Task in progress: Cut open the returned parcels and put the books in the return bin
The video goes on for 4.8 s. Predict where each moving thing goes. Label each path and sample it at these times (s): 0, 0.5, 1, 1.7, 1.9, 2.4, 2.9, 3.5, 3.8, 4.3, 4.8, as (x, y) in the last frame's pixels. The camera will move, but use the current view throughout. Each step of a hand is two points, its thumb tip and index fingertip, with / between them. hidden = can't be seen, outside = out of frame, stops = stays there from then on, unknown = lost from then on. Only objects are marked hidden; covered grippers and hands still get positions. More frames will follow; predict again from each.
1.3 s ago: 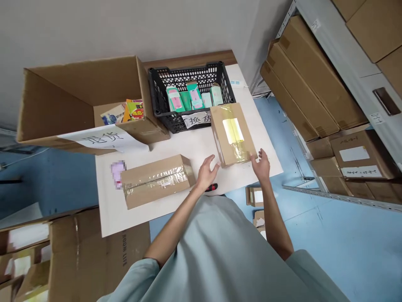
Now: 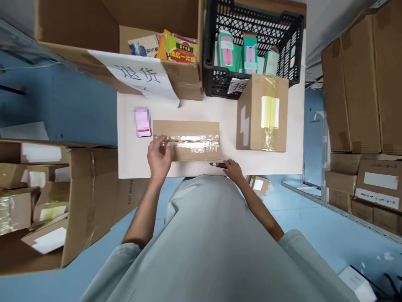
long taped cardboard parcel: (187, 141) (191, 142) (193, 144) (191, 152) (191, 151) (191, 151) (189, 151) (188, 150) (185, 150) (184, 150) (177, 153)
red and black utility knife: (220, 165) (225, 176) (239, 153) (190, 155) (190, 153) (185, 150) (191, 150) (234, 154) (229, 156) (223, 160) (219, 158)
left hand: (170, 143)/(167, 137) (158, 146)/(161, 137) (162, 149)/(164, 138) (160, 157)/(164, 147) (160, 157)/(164, 146) (159, 157)/(164, 146) (157, 156)/(160, 147) (161, 152)/(158, 144) (161, 153)/(159, 144) (178, 150)/(165, 140) (158, 151)/(148, 141)
right hand: (226, 169)/(222, 163) (221, 180)/(218, 173) (221, 153)/(224, 156) (167, 158)/(170, 150) (168, 156)/(171, 148) (173, 152)/(168, 149) (183, 152)/(182, 149) (230, 155)/(230, 156) (236, 160)/(230, 155) (226, 159)/(224, 158) (218, 151)/(215, 156)

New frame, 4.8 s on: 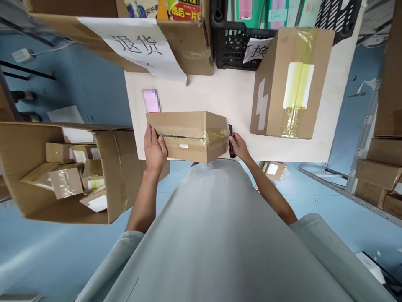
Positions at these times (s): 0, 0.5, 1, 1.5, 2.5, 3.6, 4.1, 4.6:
long taped cardboard parcel: (187, 136) (172, 135) (190, 139) (188, 142) (186, 140) (188, 143) stops
red and black utility knife: (231, 142) (219, 144) (227, 141) (189, 157) (166, 154) (167, 164) (166, 160) (167, 167)
left hand: (166, 135)/(156, 124) (175, 150)/(173, 123) (165, 150)/(166, 128) (168, 130)/(172, 117) (168, 130)/(172, 118) (169, 133)/(171, 120) stops
right hand: (229, 135)/(226, 140) (217, 136)/(218, 141) (220, 139)/(228, 135) (179, 160)/(191, 148) (161, 160)/(174, 146) (170, 181)/(176, 162) (163, 177)/(172, 160) (165, 187)/(174, 167)

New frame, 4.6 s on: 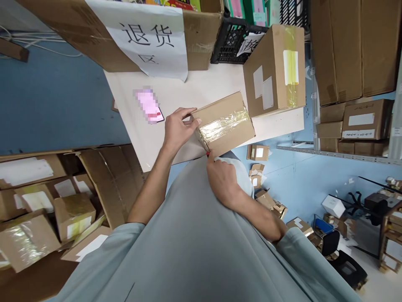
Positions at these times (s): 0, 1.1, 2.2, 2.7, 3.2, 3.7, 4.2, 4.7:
long taped cardboard parcel: (223, 125) (222, 125) (226, 121) (223, 123) (224, 125) (216, 125) (211, 127) (222, 122)
red and black utility knife: (208, 153) (208, 149) (255, 124) (249, 119) (253, 127) (259, 122) (256, 121) (254, 119)
left hand: (200, 121)/(199, 109) (203, 119)/(197, 109) (245, 121)/(240, 112) (247, 122)/(244, 110) (250, 127)/(248, 113) (232, 130)/(232, 119) (211, 144)/(194, 129) (203, 131)/(193, 123)
right hand: (214, 170)/(212, 152) (222, 164)/(216, 158) (260, 126)/(251, 121) (254, 127)/(249, 117) (258, 138)/(254, 129) (257, 119)/(253, 122) unknown

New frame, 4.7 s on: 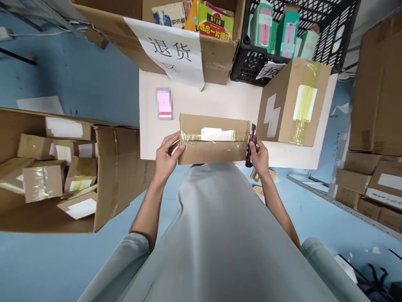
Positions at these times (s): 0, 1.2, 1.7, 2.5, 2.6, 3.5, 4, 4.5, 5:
long taped cardboard parcel: (214, 139) (215, 140) (217, 139) (217, 140) (218, 140) (208, 138) (201, 135) (215, 139) (216, 139)
red and black utility knife: (251, 145) (201, 142) (230, 141) (255, 149) (255, 151) (244, 141) (241, 140) (248, 134) (204, 154)
left hand: (186, 144)/(184, 134) (192, 142)/(192, 134) (190, 142)/(191, 133) (197, 140)/(195, 132) (211, 143)/(207, 132) (190, 141)/(187, 127) (186, 144)/(190, 124) (188, 140)/(195, 132) (200, 129)/(203, 118)
right hand: (251, 141)/(249, 146) (203, 143)/(206, 140) (234, 142)/(233, 143) (256, 151)/(254, 150) (255, 151)/(252, 149) (244, 137)/(241, 141) (240, 137)/(237, 141) (246, 136)/(247, 139) (200, 158)/(206, 148)

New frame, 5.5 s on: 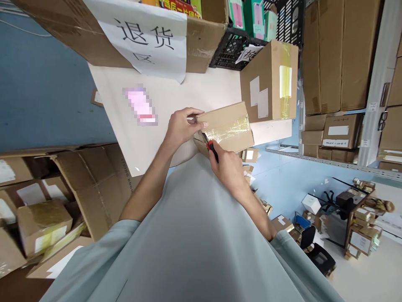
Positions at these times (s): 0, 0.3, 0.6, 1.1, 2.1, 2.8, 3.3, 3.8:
long taped cardboard parcel: (225, 130) (225, 130) (225, 130) (232, 128) (220, 127) (220, 129) (225, 128) (233, 126)
red and black utility knife: (210, 147) (208, 146) (209, 157) (253, 137) (244, 127) (246, 134) (275, 118) hidden
left hand: (207, 125)/(205, 115) (206, 124)/(205, 114) (207, 121)/(204, 112) (229, 125)/(226, 111) (244, 127)/(243, 122) (243, 130)/(244, 126) (246, 126)/(245, 120) (198, 131)/(189, 124)
right hand: (212, 152)/(212, 142) (214, 156)/(212, 147) (219, 170)/(214, 155) (258, 138)/(254, 131) (254, 133)/(249, 127) (256, 140)/(251, 140) (281, 119)/(280, 113) unknown

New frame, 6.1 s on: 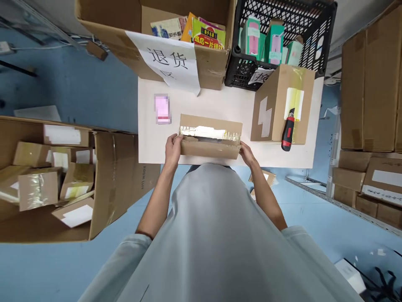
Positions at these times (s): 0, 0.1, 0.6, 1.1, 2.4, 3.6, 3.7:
left hand: (181, 136)/(178, 134) (182, 137)/(178, 136) (179, 147)/(173, 144) (182, 158)/(172, 141) (192, 141)/(179, 133) (175, 131)/(169, 120) (171, 130)/(167, 121)

